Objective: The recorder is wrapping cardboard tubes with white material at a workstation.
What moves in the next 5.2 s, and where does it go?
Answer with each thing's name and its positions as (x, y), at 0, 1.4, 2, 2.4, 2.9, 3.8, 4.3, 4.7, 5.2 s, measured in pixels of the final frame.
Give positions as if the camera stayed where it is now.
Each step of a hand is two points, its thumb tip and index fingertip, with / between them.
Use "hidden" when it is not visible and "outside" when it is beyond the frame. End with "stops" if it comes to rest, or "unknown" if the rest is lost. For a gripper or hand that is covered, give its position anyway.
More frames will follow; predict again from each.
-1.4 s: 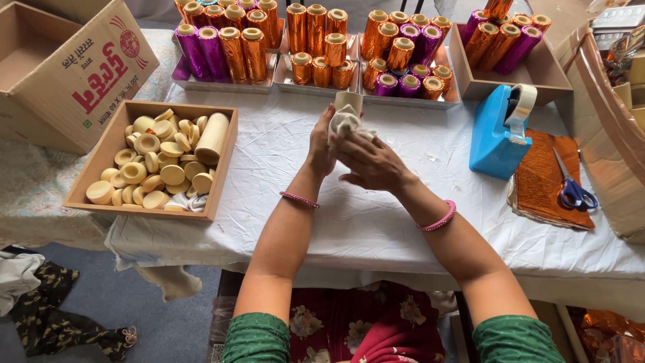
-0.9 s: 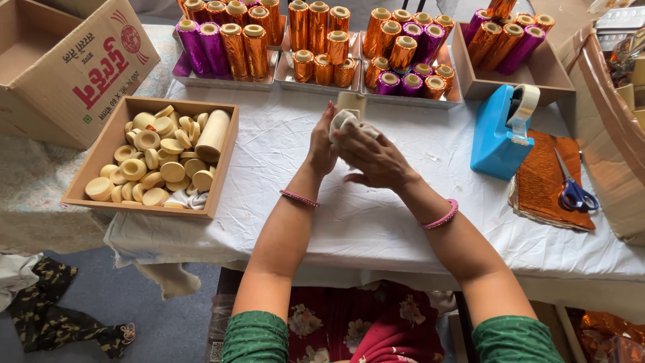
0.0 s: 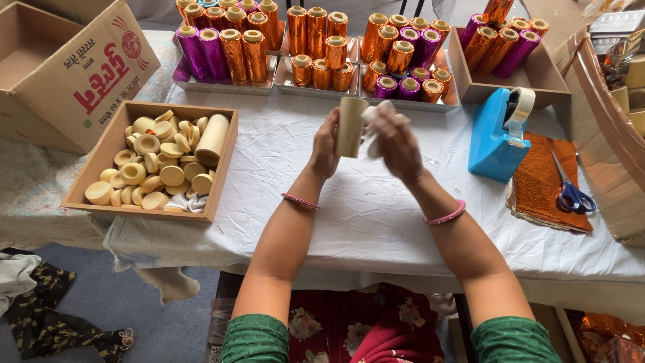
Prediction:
pale wooden cylinder tube: (350, 127) (346, 123) (340, 116) (366, 139) (363, 139) (332, 118) (333, 118) (353, 126) (345, 130)
white wiping cloth: (377, 125) (357, 119) (358, 131) (397, 111) (382, 109) (338, 130) (336, 134) (366, 121) (356, 129)
left hand: (334, 110)/(354, 107) (356, 137)/(352, 108) (339, 108)/(327, 95) (366, 123)/(368, 112) (360, 118)/(371, 116) (311, 106)/(339, 111) (313, 108)/(338, 115) (367, 141)/(351, 107) (356, 132)/(347, 108)
right hand: (379, 133)/(374, 121) (354, 141)/(349, 121) (358, 148)/(352, 124) (403, 109)/(401, 95) (361, 138)/(373, 98) (338, 164)/(329, 148) (336, 172)/(328, 153) (377, 125)/(377, 110) (350, 149)/(345, 131)

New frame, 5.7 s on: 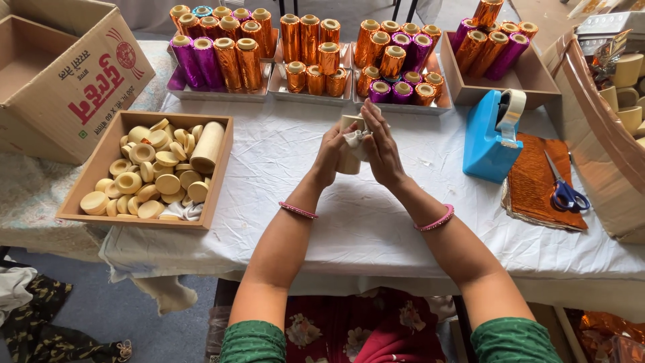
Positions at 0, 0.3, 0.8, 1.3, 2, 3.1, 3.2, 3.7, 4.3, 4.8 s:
pale wooden cylinder tube: (350, 145) (358, 149) (355, 163) (346, 149) (351, 154) (332, 135) (326, 133) (348, 129) (341, 129) (343, 128)
white wiping cloth: (359, 142) (391, 120) (382, 129) (373, 115) (394, 129) (389, 131) (384, 132) (350, 139) (357, 127) (359, 129)
left hand: (352, 126)/(360, 121) (361, 130)/(373, 119) (354, 131)/(369, 134) (335, 115)/(363, 120) (336, 117)/(373, 127) (311, 113)/(334, 117) (315, 114)/(324, 113) (329, 119)/(358, 125) (357, 136)/(343, 108) (354, 135)/(350, 109)
right hand: (369, 137)/(366, 108) (388, 120)/(388, 108) (354, 157)/(348, 137) (349, 150)/(341, 130) (374, 131)/(375, 122) (376, 142)/(377, 147) (371, 153)/(373, 158) (330, 176)/(327, 152) (352, 145)/(352, 127) (362, 134)/(364, 130)

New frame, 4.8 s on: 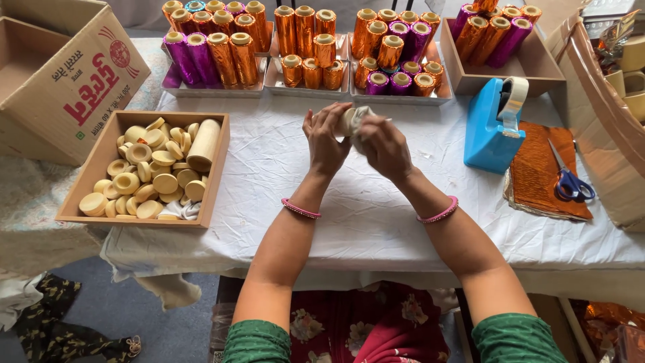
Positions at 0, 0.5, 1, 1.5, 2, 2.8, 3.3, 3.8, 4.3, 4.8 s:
pale wooden cylinder tube: (343, 123) (335, 123) (333, 122) (343, 126) (328, 118) (338, 118) (342, 115) (352, 135) (351, 129) (349, 127)
white wiping cloth: (359, 124) (365, 119) (363, 120) (363, 122) (343, 128) (367, 141) (367, 147) (366, 135) (359, 154) (366, 113)
left hand: (354, 130)/(349, 104) (353, 130)/(354, 108) (351, 130)/(354, 110) (355, 135)/(355, 111) (306, 109)/(335, 107) (320, 109)/(317, 99) (343, 118)/(318, 95) (359, 123)/(343, 114) (339, 112)/(339, 104) (355, 135)/(348, 114)
right hand: (362, 129)/(364, 125) (357, 134)/(359, 130) (355, 136)/(356, 134) (352, 144)/(353, 141) (337, 160)/(325, 146) (361, 132)/(360, 112) (370, 125)/(366, 123) (371, 126)/(362, 129) (369, 118)/(354, 126) (358, 131)/(360, 117)

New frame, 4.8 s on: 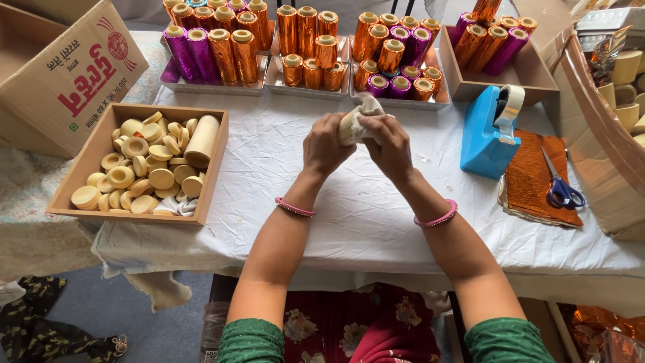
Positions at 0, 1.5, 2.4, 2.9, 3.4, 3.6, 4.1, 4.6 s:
pale wooden cylinder tube: (348, 128) (357, 129) (354, 138) (356, 131) (362, 123) (338, 114) (368, 135) (363, 143)
white wiping cloth: (366, 115) (361, 132) (357, 122) (364, 122) (378, 143) (350, 124) (383, 142) (377, 103)
left hand: (353, 137)/(347, 114) (356, 123)/(360, 111) (372, 150)/(358, 126) (367, 139)/(353, 111) (375, 137)/(356, 106) (333, 108)/(344, 101) (373, 126)/(368, 111) (367, 125)/(371, 124)
right hand: (357, 132)/(359, 118) (351, 132)/(359, 102) (356, 134)/(353, 123) (357, 132)/(364, 104) (396, 111)/(379, 119) (355, 139)/(369, 98) (401, 108)/(383, 111) (369, 127)/(377, 91)

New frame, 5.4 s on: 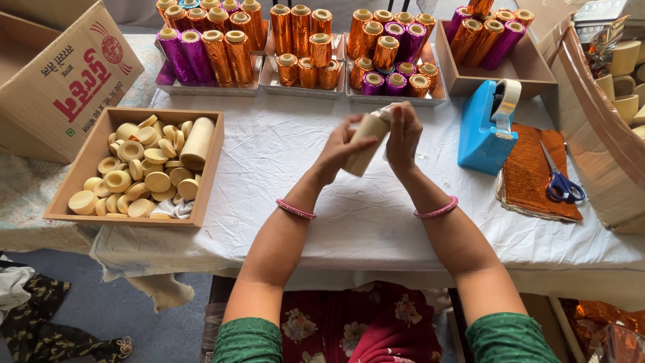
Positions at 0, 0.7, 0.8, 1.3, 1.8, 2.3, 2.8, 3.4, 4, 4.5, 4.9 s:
pale wooden cylinder tube: (366, 144) (349, 140) (354, 148) (355, 131) (350, 134) (327, 117) (352, 135) (360, 141) stops
white wiping cloth: (390, 114) (357, 119) (357, 121) (370, 135) (356, 122) (338, 126) (377, 133) (411, 113) (369, 110) (368, 100) (374, 107)
left hand: (372, 139)/(367, 118) (335, 115)/(352, 112) (347, 119)/(363, 122) (368, 145)/(354, 115) (368, 141)/(350, 117) (318, 110)/(324, 101) (344, 116)/(353, 117) (359, 122)/(375, 132) (353, 122)/(369, 119) (351, 120)/(358, 117) (354, 125)/(365, 126)
right hand: (395, 109)/(386, 114) (356, 143)/(353, 118) (351, 145)/(350, 118) (370, 121)/(368, 110) (359, 130)/(360, 108) (340, 144)/(351, 106) (388, 118)/(387, 111) (443, 95)/(435, 90) (364, 129)/(369, 99) (362, 125)/(366, 103) (354, 137)/(363, 125)

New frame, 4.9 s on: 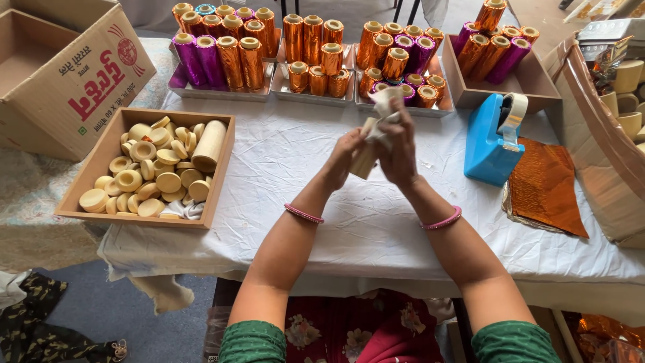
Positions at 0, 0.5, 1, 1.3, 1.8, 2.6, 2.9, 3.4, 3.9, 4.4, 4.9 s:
pale wooden cylinder tube: (367, 149) (362, 150) (360, 147) (343, 127) (342, 129) (316, 126) (339, 128) (339, 131) (337, 130) (337, 122) (339, 135)
white wiping cloth: (385, 114) (370, 120) (376, 116) (344, 137) (345, 135) (327, 137) (361, 156) (361, 122) (358, 118) (370, 139) (353, 130)
left hand: (364, 131)/(375, 132) (360, 126)/(374, 126) (354, 123)/(368, 125) (323, 118)/(347, 119) (322, 116)/(352, 119) (299, 116)/(314, 116) (334, 117)/(318, 108) (330, 115)/(326, 115) (334, 117)/(336, 118) (354, 129)/(340, 105) (353, 137)/(348, 125)
right hand: (365, 142)/(374, 130) (356, 160)/(359, 141) (363, 148)/(361, 132) (341, 174)/(338, 158) (342, 174)/(341, 156) (335, 168)/(325, 162) (364, 132)/(358, 122) (364, 135)/(362, 119) (358, 138)/(355, 131) (365, 136)/(372, 128) (350, 151)/(346, 147)

